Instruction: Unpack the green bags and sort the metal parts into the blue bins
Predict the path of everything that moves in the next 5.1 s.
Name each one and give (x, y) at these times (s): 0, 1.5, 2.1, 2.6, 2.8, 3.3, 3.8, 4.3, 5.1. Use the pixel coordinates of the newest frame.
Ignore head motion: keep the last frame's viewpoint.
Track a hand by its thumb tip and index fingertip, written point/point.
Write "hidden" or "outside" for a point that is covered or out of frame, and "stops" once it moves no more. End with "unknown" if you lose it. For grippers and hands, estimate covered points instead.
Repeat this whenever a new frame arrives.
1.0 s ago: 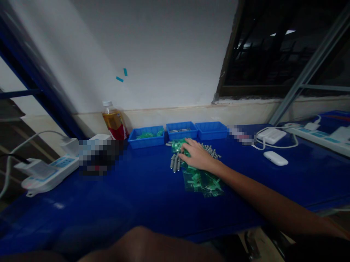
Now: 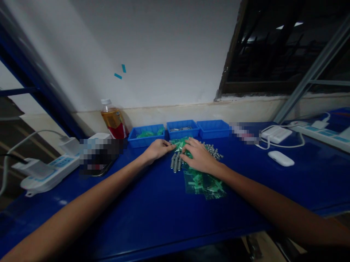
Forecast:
small green plastic bag: (179, 145) (170, 142) (166, 142) (165, 138) (176, 146) (172, 150) (146, 124) hidden hidden
small green plastic bag: hidden (185, 146) (185, 146) hidden hidden hidden hidden (184, 145) (181, 153)
left hand: (176, 147)/(171, 149) (166, 144)/(162, 146) (162, 144)/(160, 145) (160, 141)/(158, 143) (166, 150)/(168, 150) (168, 144)/(172, 153) (142, 121)/(143, 120) (172, 136)/(169, 136) (179, 163)/(179, 164)

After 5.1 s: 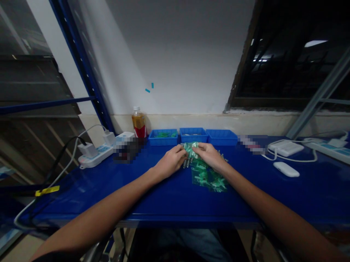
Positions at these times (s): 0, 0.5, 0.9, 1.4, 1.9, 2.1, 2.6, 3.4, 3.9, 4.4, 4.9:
small green plastic bag: (190, 151) (184, 150) (190, 150) (187, 147) (178, 137) (162, 123) (163, 134) stops
left hand: (188, 158)/(188, 159) (181, 144)/(181, 151) (188, 156)/(189, 156) (184, 147)/(185, 155) (172, 135)/(173, 137) (160, 123)/(161, 121) (161, 133)/(162, 132) (180, 147)/(181, 146) (181, 147)/(179, 147) (182, 146)/(182, 147) (182, 146)/(184, 143)
right hand: (191, 147)/(190, 152) (193, 154)/(182, 149) (191, 145)/(189, 155) (190, 149)/(187, 151) (194, 149)/(187, 147) (197, 144)/(194, 143) (194, 146)/(192, 146) (196, 148)/(199, 146) (184, 144)/(180, 145) (184, 146)/(182, 148) (186, 146)/(185, 147)

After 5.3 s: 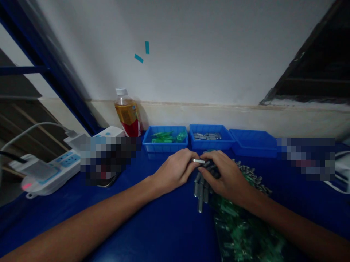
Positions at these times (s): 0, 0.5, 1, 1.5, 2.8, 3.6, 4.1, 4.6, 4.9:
short metal pin: (199, 161) (200, 162) (215, 129) (203, 133) hidden hidden hidden hidden hidden
short metal pin: hidden hidden (205, 165) (197, 164) (197, 158) (200, 163) (211, 136) (206, 134) hidden
short metal pin: hidden hidden (198, 176) (198, 176) (198, 176) (198, 176) (198, 176) (196, 170) (197, 166)
left hand: (199, 164)/(199, 163) (199, 165)/(199, 164) (196, 170)/(207, 163) (195, 166)/(198, 165) (194, 160)/(197, 159) (199, 165)/(199, 166) (202, 178)/(200, 172) (196, 173)/(199, 169) (190, 167)/(199, 167)
right hand: (203, 168)/(202, 163) (203, 167)/(203, 166) (218, 131)/(218, 132) (201, 133)/(206, 135) (206, 134)/(206, 137) (203, 169)/(203, 166) (213, 138)/(215, 140) (207, 134)/(208, 133) (209, 134)/(206, 135)

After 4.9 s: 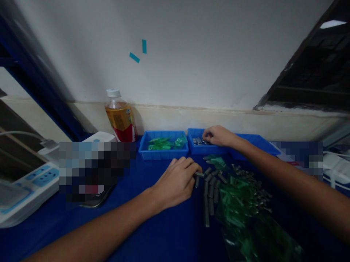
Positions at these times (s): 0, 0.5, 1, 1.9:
short metal pin: (200, 174) (202, 176) (203, 175) (207, 178)
left hand: (192, 177)/(202, 176) (199, 184)/(203, 185) (199, 173)/(198, 172) (203, 177)/(200, 181)
right hand: (207, 139)/(204, 140) (212, 137)/(204, 137) (207, 184)/(204, 177) (210, 182)/(207, 180)

